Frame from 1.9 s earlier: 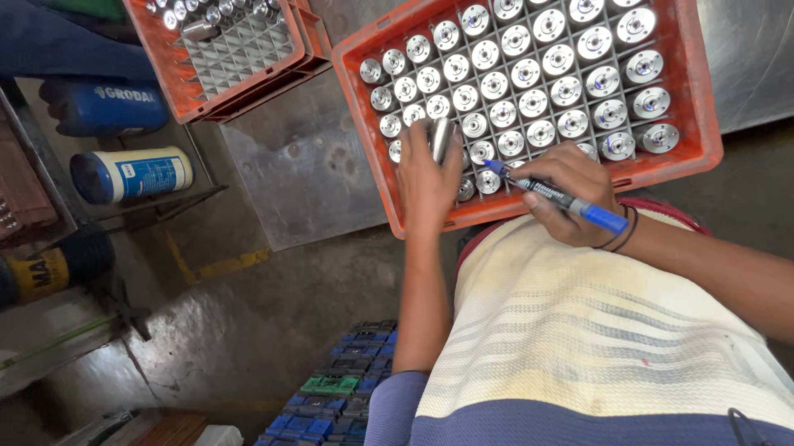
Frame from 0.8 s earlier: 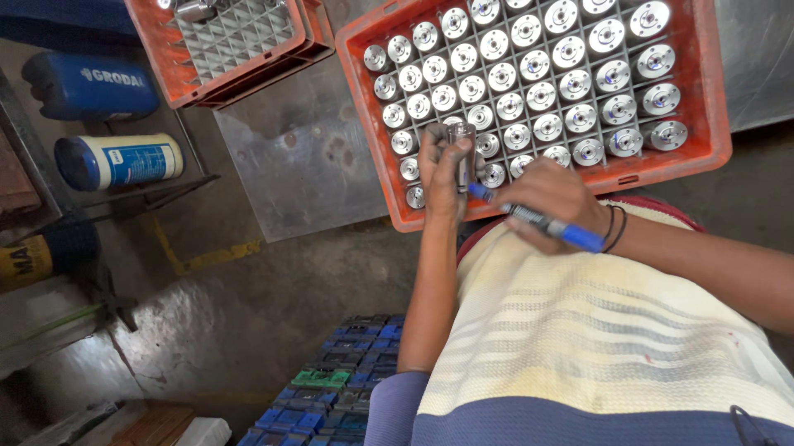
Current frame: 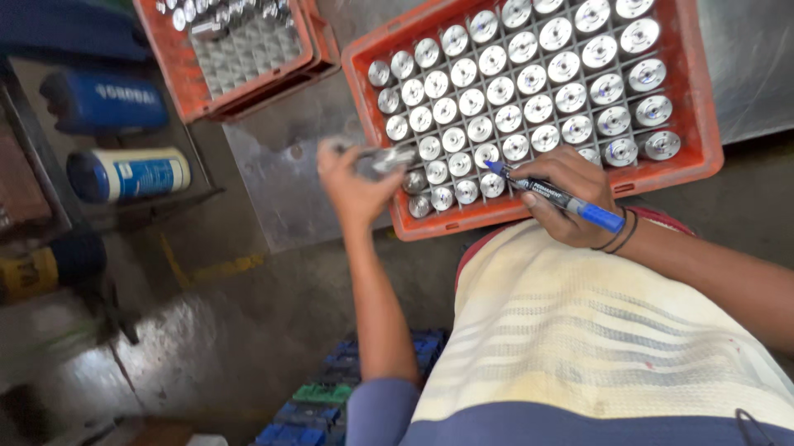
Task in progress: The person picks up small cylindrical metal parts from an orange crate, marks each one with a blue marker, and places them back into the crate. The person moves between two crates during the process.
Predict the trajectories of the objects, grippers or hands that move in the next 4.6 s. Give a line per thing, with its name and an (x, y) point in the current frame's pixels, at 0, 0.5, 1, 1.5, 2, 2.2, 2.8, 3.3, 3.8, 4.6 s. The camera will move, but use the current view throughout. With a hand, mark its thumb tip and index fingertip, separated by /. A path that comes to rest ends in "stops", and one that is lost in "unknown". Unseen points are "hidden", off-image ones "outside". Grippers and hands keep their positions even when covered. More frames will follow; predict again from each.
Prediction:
blue permanent marker: (555, 196) (536, 217) (540, 208) (546, 200) (556, 196) (555, 197) (529, 232) (552, 207) (561, 202) (533, 233)
shiny metal cylinder: (387, 160) (453, 173) (405, 158) stops
shiny metal cylinder: (442, 198) (442, 198) (442, 198) (442, 198) (439, 197) (432, 202) (454, 183) (433, 200) hidden hidden
shiny metal cylinder: (466, 192) (466, 192) (466, 192) (466, 192) (466, 192) (466, 192) (466, 192) (466, 192) (448, 191) (460, 180)
left hand: (406, 165)/(380, 143) (425, 151)/(455, 143) (416, 163)/(396, 146) (444, 193)/(419, 181) (442, 197)/(420, 185) (441, 214)/(422, 195) (440, 162)/(446, 156) (444, 203)/(429, 186) (461, 195)/(444, 177) (447, 158)/(456, 144)
right hand: (522, 192)/(516, 175) (503, 221)/(494, 204) (510, 208)/(503, 190) (515, 199)/(509, 181) (524, 195)/(521, 176) (524, 195)/(519, 176) (500, 239)/(491, 223) (523, 204)/(515, 184) (528, 201)/(522, 181) (510, 229)/(503, 214)

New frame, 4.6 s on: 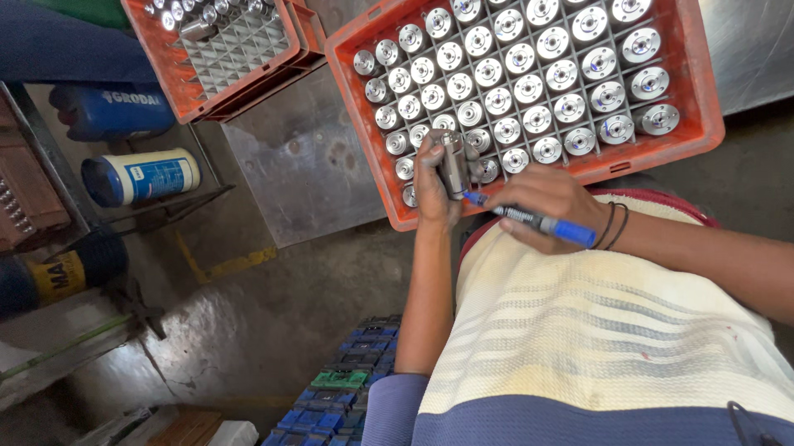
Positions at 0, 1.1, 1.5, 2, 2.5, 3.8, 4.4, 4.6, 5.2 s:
blue permanent marker: (530, 218) (581, 177) (555, 195) (554, 224) (608, 174) (624, 178) (571, 223) (580, 220) (620, 181)
shiny metal cylinder: (485, 170) (482, 169) (474, 151) (483, 162) hidden hidden hidden hidden hidden
shiny metal cylinder: (515, 160) (515, 160) (515, 160) (515, 160) (510, 160) (493, 156) (502, 141) (505, 148) (488, 155)
left hand: (440, 145)/(450, 129) (488, 184)/(466, 166) (453, 132)/(469, 120) (469, 143)/(476, 131) (517, 172)/(489, 160) (509, 147)/(481, 134) (475, 116)/(502, 119) (499, 127)/(499, 117) (508, 143)/(488, 145)
right hand: (507, 215)/(498, 200) (553, 173)/(546, 155) (521, 203)/(517, 186) (531, 218)/(524, 200) (576, 169)/(571, 150) (593, 172)/(587, 153) (550, 208)/(545, 192) (555, 208)/(551, 189) (587, 174)/(583, 156)

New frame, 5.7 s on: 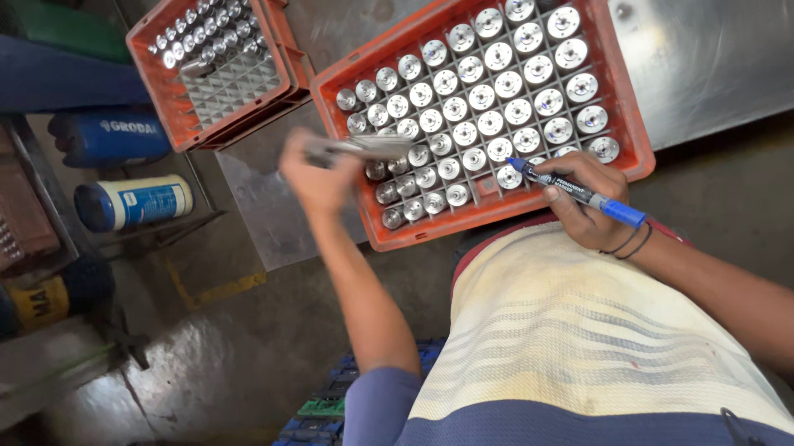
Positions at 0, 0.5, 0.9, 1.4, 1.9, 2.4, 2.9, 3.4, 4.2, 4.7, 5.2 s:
blue permanent marker: (576, 192) (586, 185) (572, 187) (498, 222) (505, 219) (511, 209) (489, 216) (500, 213) (522, 195) (500, 208) (511, 207)
shiny metal cylinder: (366, 147) (235, 62) stops
shiny metal cylinder: (366, 147) (366, 147) (365, 147) (425, 178) (426, 177) (399, 159) (362, 133) stops
shiny metal cylinder: (387, 138) (387, 138) (387, 138) (387, 138) (387, 138) (386, 139) (417, 168) (426, 171) (404, 144) (383, 120) (383, 120)
shiny metal cylinder: (407, 129) (407, 129) (407, 129) (407, 129) (407, 129) (407, 129) (407, 129) (407, 129) (407, 131) (431, 149) (441, 161)
left hand: (352, 152)/(324, 149) (294, 133)/(295, 138) (385, 156)/(359, 143) (396, 155)/(426, 152) (422, 164)/(427, 150) (399, 149)/(372, 132) (397, 142)/(422, 137) (421, 155)/(428, 139) (414, 147)/(390, 127) (408, 123)/(433, 117) (435, 142)/(441, 129)
right hand: (546, 186)/(543, 168) (554, 177)/(552, 162) (542, 182)/(539, 166) (477, 221)/(469, 207) (480, 225)/(471, 210) (485, 207)/(479, 190) (470, 218)/(460, 202) (475, 221)/(468, 205) (491, 193)/(487, 178) (478, 205)/(471, 190) (486, 212)/(478, 198)

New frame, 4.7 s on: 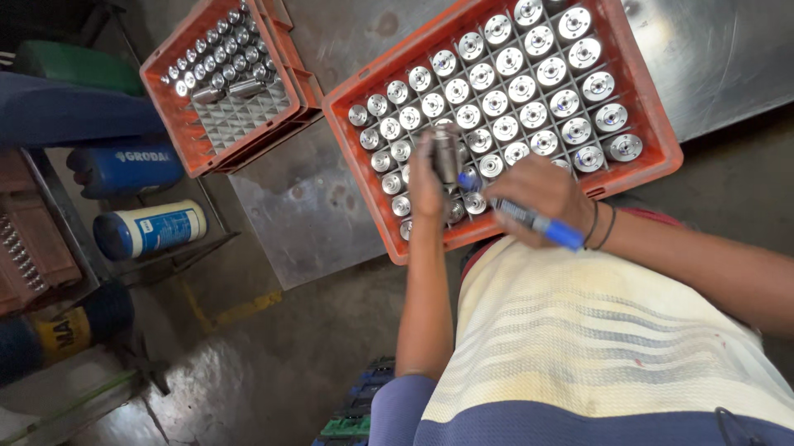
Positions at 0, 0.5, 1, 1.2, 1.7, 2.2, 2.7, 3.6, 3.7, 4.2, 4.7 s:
blue permanent marker: (521, 213) (533, 211) (543, 202) (551, 200) (545, 207) (558, 198) (557, 213) (573, 194) (572, 196) (573, 194) (552, 215)
shiny metal cylinder: (445, 157) (456, 169) (437, 149) (429, 141) (408, 119) stops
shiny metal cylinder: (444, 130) (442, 131) (440, 131) (424, 134) (471, 160) (432, 136) (432, 127) (430, 107) stops
shiny metal cylinder: (468, 116) (468, 116) (468, 116) (468, 116) (457, 118) (446, 119) (436, 121) (454, 128) (456, 128) (462, 122) (462, 122)
left hand: (419, 133)/(444, 125) (448, 150)/(453, 137) (453, 141)/(424, 128) (437, 141)/(417, 117) (460, 139)/(469, 126) (443, 139)/(426, 121) (436, 119)/(440, 101) (471, 141)/(447, 115) (467, 142)/(448, 117) (481, 153)/(452, 143) (456, 131)/(481, 127)
right hand: (498, 211)/(490, 196) (506, 218)/(497, 204) (514, 198)/(509, 183) (519, 198)/(513, 184) (515, 215)/(507, 202) (531, 193)/(527, 176) (530, 210)/(524, 192) (546, 188)/(541, 169) (544, 190)/(541, 171) (546, 189)/(542, 170) (523, 217)/(517, 201)

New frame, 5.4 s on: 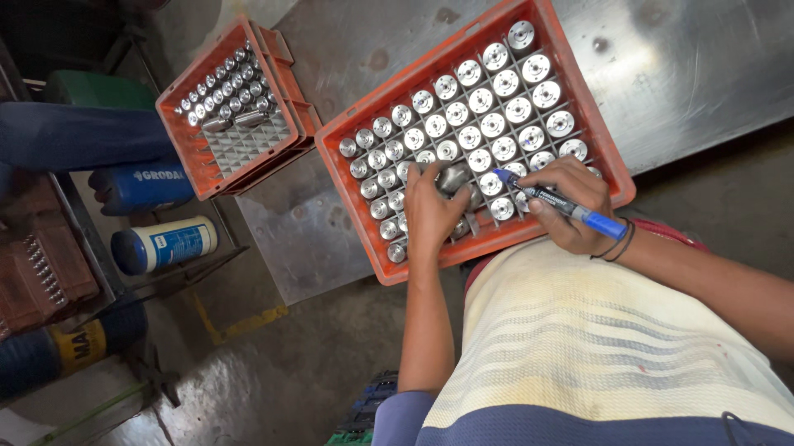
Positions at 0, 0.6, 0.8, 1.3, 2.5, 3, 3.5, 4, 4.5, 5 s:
blue permanent marker: (560, 203) (569, 185) (560, 188) (526, 210) (519, 205) (517, 214) (528, 190) (511, 210) (511, 214) (517, 196)
shiny metal cylinder: (435, 125) (433, 128) (421, 134) (456, 159) hidden (437, 126) stops
shiny metal cylinder: (423, 102) (423, 102) (423, 102) (423, 102) (402, 121) (457, 159) (425, 101) stops
shiny metal cylinder: (402, 115) (402, 115) (402, 115) (402, 115) (402, 115) (402, 115) (402, 116) (396, 144) (449, 164) (404, 115)
left hand: (466, 187)/(445, 164) (447, 133)/(419, 119) (434, 141)/(413, 126) (439, 135)/(459, 124) (388, 119)/(403, 107) (454, 137)/(452, 125) (432, 128)/(401, 105) (386, 128)/(398, 116) (445, 141)/(444, 134) (401, 139)/(384, 129)
right hand: (532, 201)/(526, 184) (539, 184)/(535, 167) (529, 186)/(526, 168) (497, 208)/(490, 192) (497, 202)/(489, 186) (498, 205)/(491, 190) (502, 190)/(496, 174) (490, 206)/(482, 193) (495, 208)/(484, 194) (493, 199)/(485, 183)

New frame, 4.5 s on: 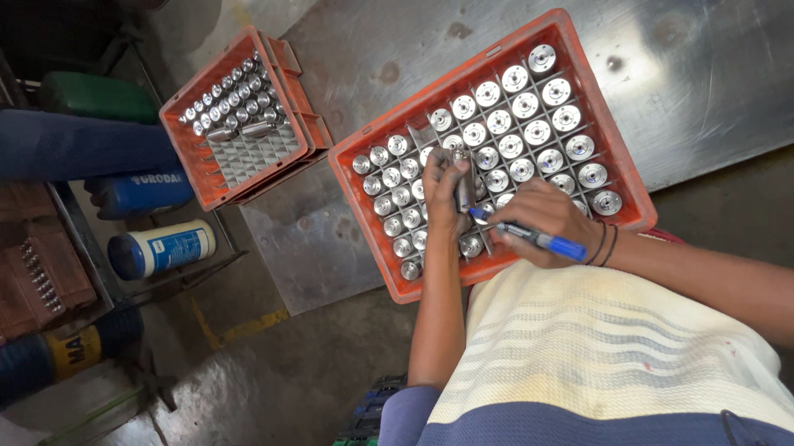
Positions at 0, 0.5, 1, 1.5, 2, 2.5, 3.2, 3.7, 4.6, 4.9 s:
blue permanent marker: (527, 234) (533, 217) (521, 239) (534, 227) (538, 216) (548, 205) (522, 234) (520, 240) (530, 215) (512, 236)
shiny metal cylinder: (409, 168) (409, 168) (409, 168) (409, 168) (409, 168) (409, 168) (399, 184) (456, 195) hidden hidden
shiny metal cylinder: (428, 156) (428, 156) (426, 176) (462, 188) (322, 142) (197, 118) stops
shiny metal cylinder: (464, 182) (419, 132) stops
shiny metal cylinder: (397, 145) (397, 145) (397, 145) (397, 145) (397, 145) (397, 145) (397, 145) (397, 145) (395, 145) (420, 178)
left hand: (458, 157)/(456, 149) (413, 153)/(395, 143) (415, 162)/(429, 149) (458, 165)/(457, 153) (308, 172)/(308, 156) (347, 176)/(343, 169) (382, 172)/(401, 160) (447, 173)/(448, 162) (406, 143)/(380, 136) (395, 152)/(422, 139)
right hand: (510, 227)/(500, 214) (508, 219)/(501, 203) (503, 233)/(492, 221) (509, 227)/(500, 211) (513, 218)/(507, 200) (520, 206)/(515, 190) (503, 233)/(492, 220) (500, 236)/(492, 223) (506, 216)/(499, 199) (493, 232)/(484, 219)

